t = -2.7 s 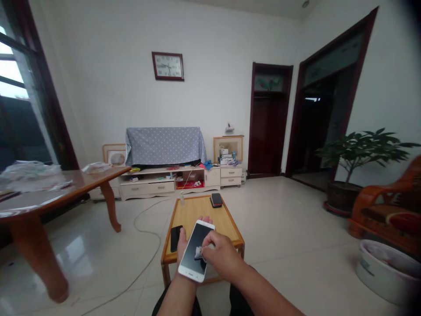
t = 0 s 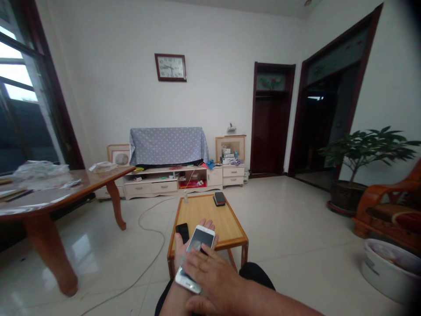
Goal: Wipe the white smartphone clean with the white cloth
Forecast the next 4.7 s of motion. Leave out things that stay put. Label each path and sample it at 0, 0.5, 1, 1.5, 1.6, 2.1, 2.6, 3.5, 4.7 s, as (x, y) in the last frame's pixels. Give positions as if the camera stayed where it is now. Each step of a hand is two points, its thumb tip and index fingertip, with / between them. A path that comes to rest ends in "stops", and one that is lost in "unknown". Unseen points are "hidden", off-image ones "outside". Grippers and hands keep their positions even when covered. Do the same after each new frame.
white smartphone: (195, 257) (195, 254) (191, 258) (190, 259) (193, 256) (186, 254) (186, 254) (189, 259) (190, 255)
white cloth: (195, 248) (196, 237) (201, 225) (202, 228) (193, 239) (194, 256) (190, 259) (207, 234) (215, 231)
left hand: (179, 233)/(203, 220) (179, 232)/(202, 218) (179, 232)/(204, 219) (179, 231)/(203, 218) (178, 230)/(203, 218) (168, 232)/(189, 217) (167, 233)/(190, 217) (172, 232)/(196, 218) (172, 229)/(197, 215)
right hand: (189, 309)/(183, 265) (186, 290)/(184, 250) (186, 267)/(190, 233) (185, 273)/(187, 239) (181, 290)/(182, 248) outside/(185, 273) outside/(181, 272) (193, 275)/(196, 242) (197, 275)/(204, 238)

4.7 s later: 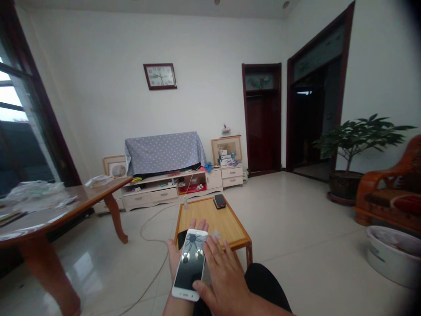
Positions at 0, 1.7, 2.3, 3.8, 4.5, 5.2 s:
white cloth: (214, 236) (195, 248) (205, 237) (202, 254) (193, 274) (202, 233)
left hand: (171, 239)/(195, 222) (184, 237)/(210, 227) (182, 239)/(206, 226) (170, 239)/(191, 222) (174, 243)/(195, 227) (181, 240)/(203, 225)
right hand: (199, 284)/(203, 245) (188, 306)/(184, 265) (195, 285)/(195, 248) (199, 299)/(195, 264) outside/(182, 296) (192, 271)/(191, 243)

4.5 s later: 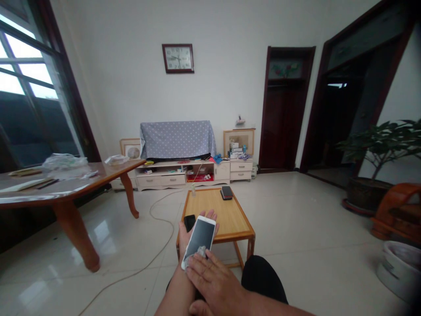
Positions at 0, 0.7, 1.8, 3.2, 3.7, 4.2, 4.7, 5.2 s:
white cloth: (199, 254) (211, 218) (194, 246) (210, 236) (206, 242) (207, 240) (208, 231) (207, 226)
left hand: (183, 223)/(203, 212) (189, 221)/(211, 211) (183, 222)/(205, 210) (182, 220)/(206, 210) (182, 221)/(205, 211) (182, 222)/(207, 212) (186, 221)/(210, 211) (190, 220)/(214, 211)
right hand: (190, 315)/(188, 271) (199, 251)/(200, 226) (187, 308)/(183, 264) (197, 277)/(199, 245) (191, 294)/(195, 253) (196, 285)/(197, 250) (196, 270)/(196, 239) (194, 262)/(194, 234)

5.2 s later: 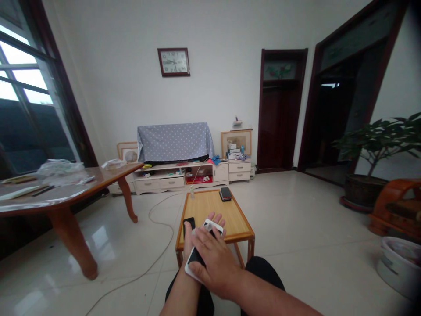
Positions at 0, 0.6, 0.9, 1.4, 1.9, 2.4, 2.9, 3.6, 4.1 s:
white smartphone: (203, 251) (197, 250) (193, 248) (194, 245) (200, 244) (205, 242) (201, 239) (196, 241) (194, 245)
white cloth: (205, 228) (210, 233) (199, 256) (207, 240) (214, 257) (211, 250) (205, 269) (208, 281) (217, 298)
left hand: (188, 223)/(212, 213) (181, 227)/(201, 214) (177, 226)/(197, 216) (179, 222)/(194, 213) (190, 216)/(204, 209) (198, 220)/(209, 217) (199, 220)/(203, 228) (199, 226)/(199, 234) (201, 232)/(199, 239)
right hand: (192, 266)/(191, 237) (201, 269)/(200, 242) (192, 311)/(191, 268) (208, 246)/(205, 242) (210, 243)/(213, 250) (210, 243)/(214, 247) (201, 258)/(206, 261) (207, 271)/(213, 278) (213, 274)/(221, 287)

